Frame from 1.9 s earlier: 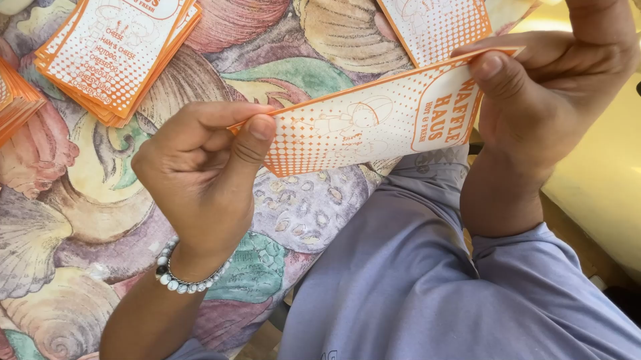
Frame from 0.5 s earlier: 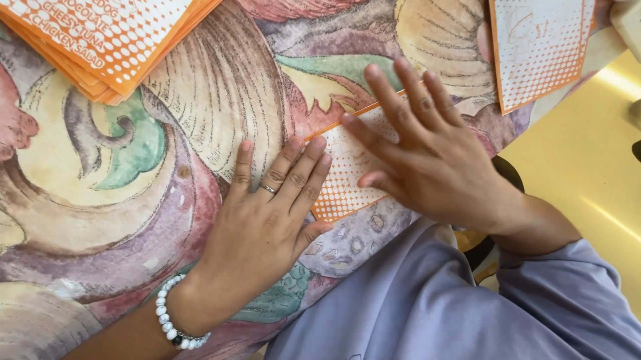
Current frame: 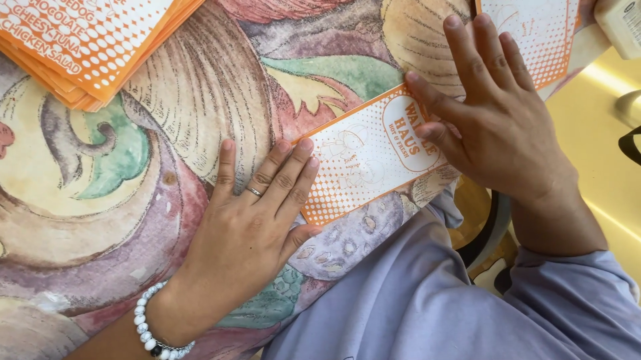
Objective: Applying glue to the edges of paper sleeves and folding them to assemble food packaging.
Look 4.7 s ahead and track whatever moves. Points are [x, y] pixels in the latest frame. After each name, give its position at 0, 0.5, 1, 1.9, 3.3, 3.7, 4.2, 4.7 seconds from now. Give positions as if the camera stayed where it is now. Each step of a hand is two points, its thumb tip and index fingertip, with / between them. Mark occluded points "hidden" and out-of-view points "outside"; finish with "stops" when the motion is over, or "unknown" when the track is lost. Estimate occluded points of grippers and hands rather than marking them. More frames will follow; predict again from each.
orange and white Waffle Haus paper sleeve: [366, 155] [366, 153] [366, 152] [366, 152] [505, 32] [540, 29] [521, 30] outside
small pile of folded Waffle Haus sleeves: [531, 28] [531, 28] [531, 28] [531, 28] [531, 28] outside outside outside
left hand: [324, 229]/[318, 159] [323, 228]/[317, 158] [323, 227]/[318, 159] [332, 231]/[325, 163] [470, 113]/[436, 71] [548, 15]/outside [492, 24]/outside outside
right hand: [416, 130]/[408, 79] [423, 127]/[414, 87] [419, 126]/[416, 86] [397, 147]/[383, 90] [548, 35]/[584, 11] [558, 1]/outside [516, 2]/outside unknown

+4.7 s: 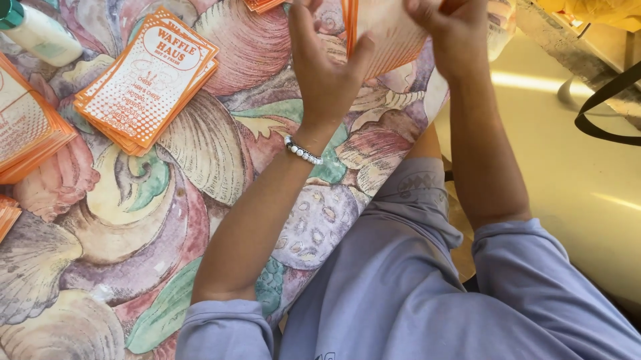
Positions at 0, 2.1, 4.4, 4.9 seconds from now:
left hand: [366, 34]/outside [179, 145]/[83, 100] unknown

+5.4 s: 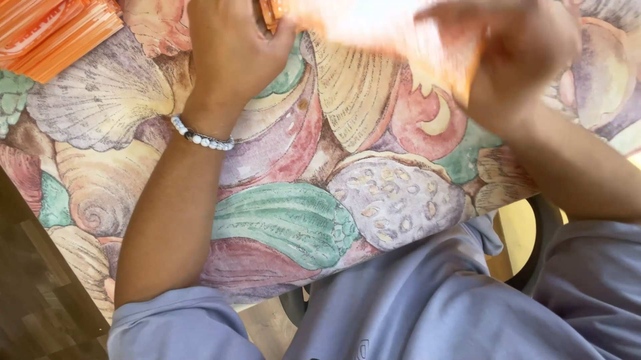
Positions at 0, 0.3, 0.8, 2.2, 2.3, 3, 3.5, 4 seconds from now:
orange and white Waffle Haus paper sleeve: hidden hidden [339, 84] [258, 141] [259, 140] stops
orange and white Waffle Haus paper sleeve: hidden hidden hidden [352, 139] [352, 139] [363, 123] [343, 107] [344, 101]
orange and white Waffle Haus paper sleeve: hidden hidden hidden [362, 97] [364, 91] [422, 88] [444, 70] [444, 70]
orange and white Waffle Haus paper sleeve: [396, 30] [507, 166] [453, 119] [423, 90] [429, 87] [501, 76] [494, 48] [573, 29]
left hand: [286, 9]/[264, 8] [363, 42]/[360, 150] [425, 114]/[410, 94] [317, 205]/[313, 127] [325, 194]/[319, 124] [389, 220]/[394, 142] [365, 180]/[379, 124] [392, 195]/[414, 152]
right hand: [425, 11]/[438, 18] [576, 212]/[553, 178] [481, 200]/[549, 93] [419, 90]/[422, 78] [423, 88]/[427, 81] [485, 93]/[493, 73] [493, 49]/[501, 49] [564, 29]/[580, 13]

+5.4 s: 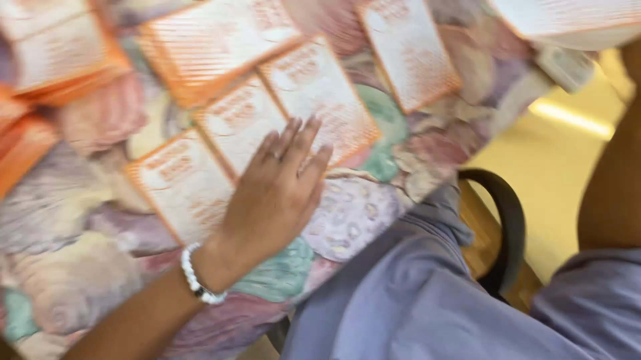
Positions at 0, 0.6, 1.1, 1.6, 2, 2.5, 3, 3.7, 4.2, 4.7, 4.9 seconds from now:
orange and white Waffle Haus paper sleeve: [409, 50] [387, 33] [381, 38] [376, 32] [379, 45] [367, 30] stops
orange and white Waffle Haus paper sleeve: hidden [456, 69] [461, 61] [425, 70] [447, 48] [412, 84] [410, 90] [415, 78] stops
white glue bottle with red nozzle: [564, 66] [564, 66] [564, 66] [564, 66] [564, 66] [564, 66] [564, 66] [564, 66] [544, 38] [569, 40] [612, 44]
left hand: [332, 179]/[337, 146] [392, 75]/[395, 28] [372, 91]/[374, 42] [371, 106]/[388, 71] [374, 113]/[379, 62] [385, 96]/[387, 100] [374, 87]/[380, 99] [348, 98]/[351, 103] [378, 123]/[383, 105] [376, 131]/[392, 98] [377, 133]/[393, 98]

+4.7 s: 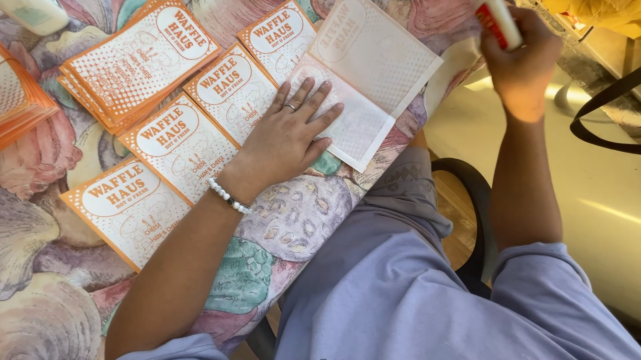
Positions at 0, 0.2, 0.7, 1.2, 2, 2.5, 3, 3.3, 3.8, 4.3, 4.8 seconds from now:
orange and white Waffle Haus paper sleeve: [359, 85] [356, 84] [351, 87] [351, 89] [349, 92] [347, 91] [348, 94] stops
white glue bottle with red nozzle: [498, 20] [531, 16] [536, 73] [411, 132] [432, 121] [431, 140] [420, 149] [435, 136] [444, 119] [433, 123] [456, 101]
left hand: [331, 138]/[341, 105] [332, 140]/[342, 105] [338, 153]/[339, 103] [352, 166]/[333, 165] [346, 168]/[338, 172] [346, 170]/[335, 172] [346, 170]/[341, 172] [343, 170]/[339, 172] stops
right hand: [486, 32]/[500, 9] [513, 25]/[548, 9] [503, 71]/[513, 90] [390, 143]/[398, 121] [399, 121]/[419, 125] [399, 136]/[425, 132] [386, 142]/[409, 139] [405, 133]/[440, 130] [420, 118]/[464, 118] [410, 116]/[429, 121] [431, 94]/[452, 99]

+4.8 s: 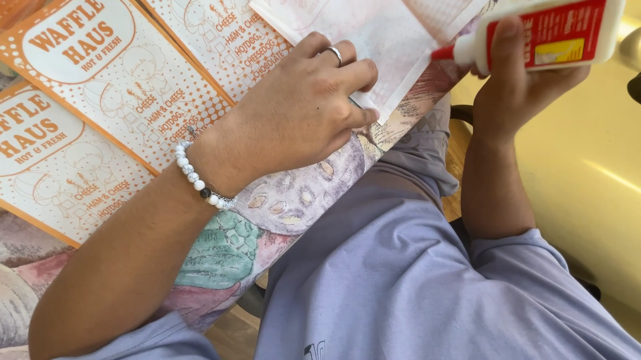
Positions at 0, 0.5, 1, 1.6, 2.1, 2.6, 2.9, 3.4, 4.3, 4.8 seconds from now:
orange and white Waffle Haus paper sleeve: [386, 14] [385, 7] [388, 9] [314, 43] [313, 48] [314, 53] stops
white glue bottle with red nozzle: [544, 36] [531, 43] [572, 20] [542, 66] [433, 125] [446, 120] [426, 141] [441, 128] [463, 110] [513, 48]
left hand: [361, 125]/[358, 129] [358, 130]/[366, 125] [350, 103]/[379, 84] [337, 99]/[332, 77] [343, 129]/[361, 38] [335, 145]/[361, 41] [336, 150]/[361, 40] stops
right hand: [507, 21]/[536, 32] [505, 23]/[521, 43] [550, 3]/[579, 19] [513, 52]/[522, 58] [396, 127]/[468, 109] [407, 119]/[452, 101] [392, 138]/[441, 117] [406, 119]/[458, 102] [432, 92]/[477, 77] [490, 27]/[519, 34]

